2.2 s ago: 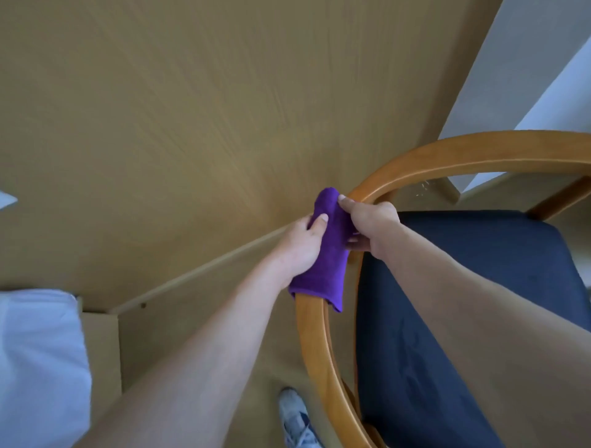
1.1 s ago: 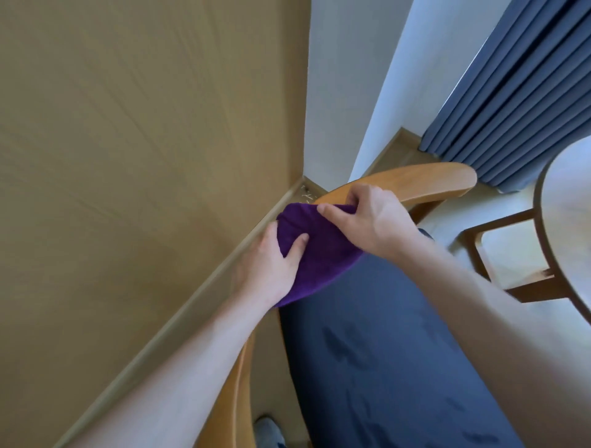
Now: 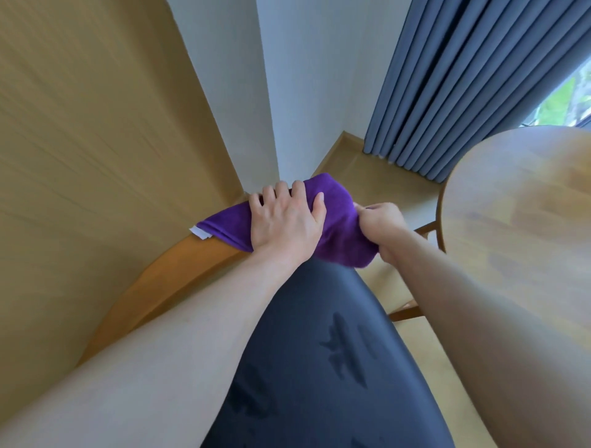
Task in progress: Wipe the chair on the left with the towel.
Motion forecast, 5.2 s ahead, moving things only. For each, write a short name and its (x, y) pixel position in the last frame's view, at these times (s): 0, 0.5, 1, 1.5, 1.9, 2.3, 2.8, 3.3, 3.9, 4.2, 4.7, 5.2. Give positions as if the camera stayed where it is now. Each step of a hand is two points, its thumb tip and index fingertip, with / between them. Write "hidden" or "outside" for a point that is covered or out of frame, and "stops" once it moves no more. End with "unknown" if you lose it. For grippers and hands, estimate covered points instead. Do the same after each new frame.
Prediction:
purple towel: (309, 220) (305, 212) (213, 249) (268, 225) (266, 226) (244, 230) (272, 217) (239, 232) (331, 225) (334, 232) (295, 317) (286, 301)
left hand: (316, 196)/(292, 205) (301, 217)/(279, 191) (205, 271)/(180, 227) (265, 227)/(256, 190) (196, 259)/(187, 215) (166, 301)/(149, 265) (167, 307)/(153, 254) (164, 309)/(151, 258) (170, 309)/(152, 258) (169, 309)/(152, 258) (171, 318)/(171, 254) (172, 316)/(171, 254)
right hand: (350, 204)/(351, 221) (372, 202)/(373, 175) (262, 228)/(299, 194) (326, 191)/(325, 184) (288, 211)/(301, 194) (219, 235)/(243, 195) (251, 214)/(282, 186) (279, 252)/(248, 216) (377, 300)/(364, 248) (335, 339)/(329, 299) (300, 323)/(289, 317) (280, 291)/(296, 271)

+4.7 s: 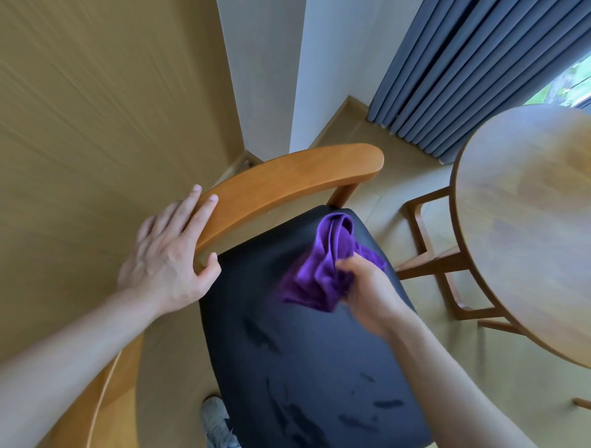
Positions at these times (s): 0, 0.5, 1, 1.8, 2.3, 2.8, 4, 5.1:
purple towel: (328, 263) (304, 254) (357, 278) (348, 280) (368, 281) (323, 304) (312, 283) (281, 292)
left hand: (213, 258)/(210, 197) (212, 257)/(209, 197) (213, 254)/(211, 196) (214, 258)/(211, 197) (247, 306)/(267, 261) (269, 334)/(257, 274) (272, 335)/(259, 275) (203, 321)/(213, 292)
right hand: (333, 269)/(321, 263) (299, 245)/(313, 227) (355, 264)/(369, 232) (333, 237)/(337, 221) (362, 238)/(362, 215) (302, 274)/(287, 253) (280, 252)/(273, 236) (252, 296)/(248, 271)

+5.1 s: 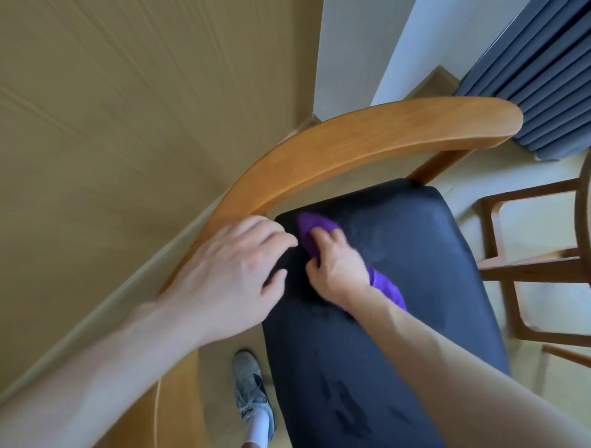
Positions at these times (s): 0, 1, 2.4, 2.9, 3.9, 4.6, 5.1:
purple towel: (346, 263) (317, 255) (364, 355) (340, 303) (394, 349) (401, 373) (397, 340)
left hand: (281, 270)/(292, 242) (231, 266)/(251, 201) (225, 267)/(250, 201) (225, 269)/(250, 203) (224, 270)/(250, 204) (217, 271)/(249, 205) (217, 275)/(258, 206)
right hand: (314, 261)/(313, 234) (295, 250)/(290, 228) (315, 389)/(304, 372) (304, 304)/(302, 276) (380, 304)/(367, 287) (389, 338)/(368, 319) (377, 366)/(365, 322)

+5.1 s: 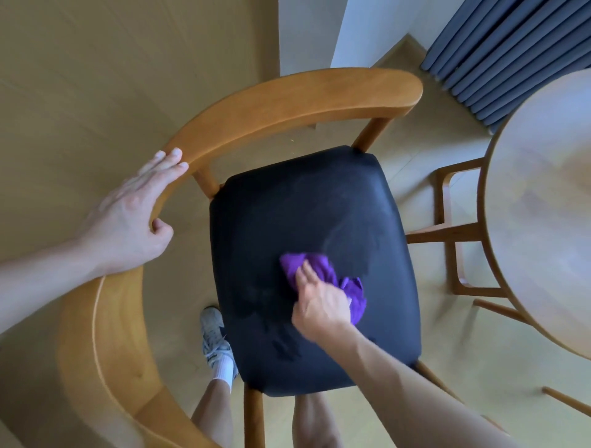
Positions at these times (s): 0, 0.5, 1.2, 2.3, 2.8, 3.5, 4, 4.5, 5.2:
purple towel: (325, 285) (366, 250) (383, 259) (392, 251) (371, 236) (383, 225) (462, 367) (412, 305) (411, 289)
left hand: (157, 224)/(188, 163) (157, 223)/(188, 163) (290, 298)/(283, 233) (286, 293)/(283, 232) (287, 294)/(283, 232) (325, 311)/(316, 249) (325, 310)/(317, 250) (336, 357)/(339, 288) (334, 357)/(338, 285)
right hand: (305, 304)/(301, 271) (368, 221)/(373, 207) (391, 234)/(377, 219) (392, 234)/(382, 227) (357, 260)/(350, 243) (379, 238)/(373, 214) (457, 340)/(437, 330) (419, 321)/(401, 292) (419, 292)/(400, 259)

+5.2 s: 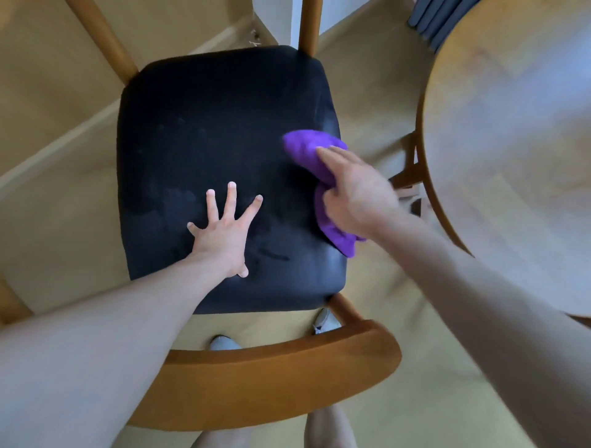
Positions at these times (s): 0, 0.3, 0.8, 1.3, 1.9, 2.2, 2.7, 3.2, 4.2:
purple towel: (325, 189) (330, 240) (327, 205) (336, 269) (337, 271) (351, 283) (296, 262) (266, 227) (268, 231)
left hand: (241, 276)/(256, 196) (238, 279)/(253, 197) (239, 280)/(250, 197) (235, 273)/(244, 201) (242, 274)/(199, 212) (235, 275)/(201, 214) (187, 287)/(187, 255) (142, 329)/(154, 324) (132, 335)/(147, 327)
right hand: (331, 189)/(317, 154) (332, 271)/(302, 242) (320, 187)/(310, 167) (354, 289)/(314, 284) (357, 295)/(308, 298) (331, 266)/(303, 263) (316, 282)/(271, 268) (231, 191)/(218, 162) (234, 213)/(211, 195)

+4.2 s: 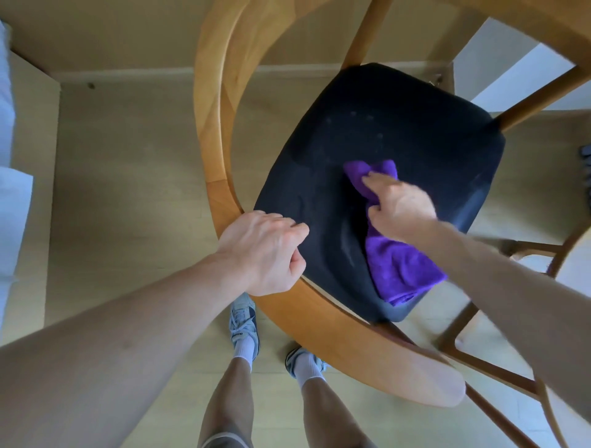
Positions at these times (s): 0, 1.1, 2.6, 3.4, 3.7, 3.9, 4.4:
purple towel: (388, 238) (372, 229) (382, 210) (383, 250) (337, 211) (352, 225) (367, 244)
left hand: (297, 245)/(292, 246) (293, 247)/(289, 241) (289, 240)/(287, 237) (284, 241)/(280, 239) (282, 240)/(277, 239) (288, 238)/(280, 239) (258, 234)/(219, 188)
right hand: (375, 209)/(363, 184) (335, 239)/(319, 205) (370, 176)/(364, 142) (381, 279)/(363, 288) (303, 194)/(284, 167) (320, 267)/(284, 251) (351, 267)/(330, 273)

